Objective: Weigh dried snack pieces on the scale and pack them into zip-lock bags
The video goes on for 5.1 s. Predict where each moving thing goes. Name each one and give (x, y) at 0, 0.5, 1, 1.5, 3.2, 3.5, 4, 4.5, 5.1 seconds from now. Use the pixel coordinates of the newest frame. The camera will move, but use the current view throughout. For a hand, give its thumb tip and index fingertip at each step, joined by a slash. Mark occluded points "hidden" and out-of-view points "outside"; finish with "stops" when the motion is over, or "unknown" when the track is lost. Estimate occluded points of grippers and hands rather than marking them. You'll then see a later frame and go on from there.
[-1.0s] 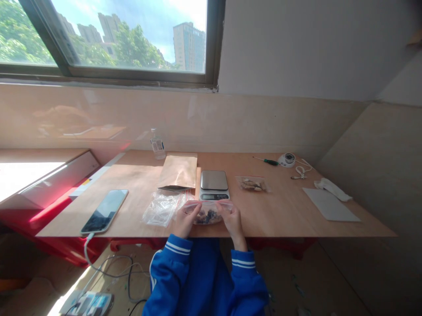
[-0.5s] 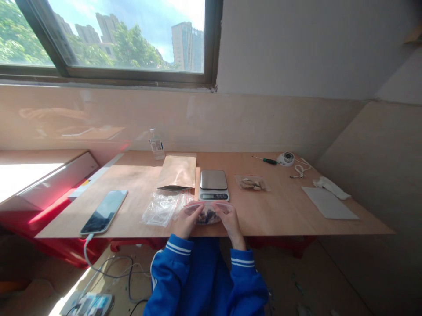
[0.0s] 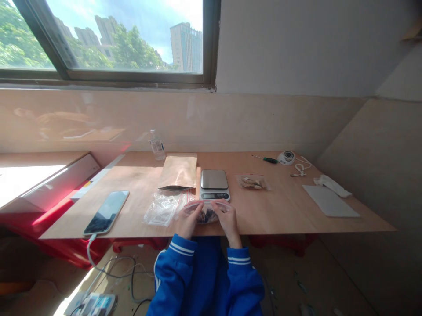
clear zip-lock bag of dried snacks: (207, 212) (206, 213) (205, 213) (206, 212) (252, 190) stops
left hand: (203, 203)/(203, 204) (205, 206)/(205, 204) (204, 204)/(203, 206) (204, 204)/(204, 203) (167, 190)/(170, 180) (166, 184)/(167, 179) stops
right hand: (212, 203)/(211, 204) (208, 205)/(207, 205) (207, 203)/(205, 203) (208, 203)/(209, 204) (245, 192)/(248, 185) (210, 193)/(203, 189) unknown

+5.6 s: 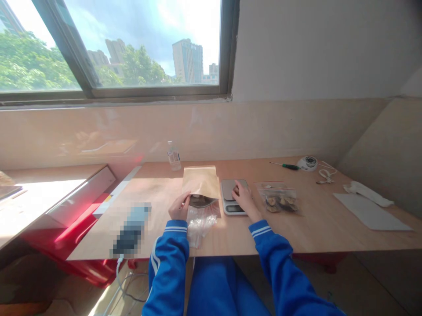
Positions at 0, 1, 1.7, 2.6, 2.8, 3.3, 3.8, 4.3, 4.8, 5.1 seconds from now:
pale dried snack slice: hidden hidden (197, 202) (198, 206) (217, 203) (224, 181) (224, 181) (224, 181) (224, 181) (219, 179)
dark dried snack piece: hidden hidden hidden hidden hidden hidden hidden (224, 198) (227, 190) (228, 197)

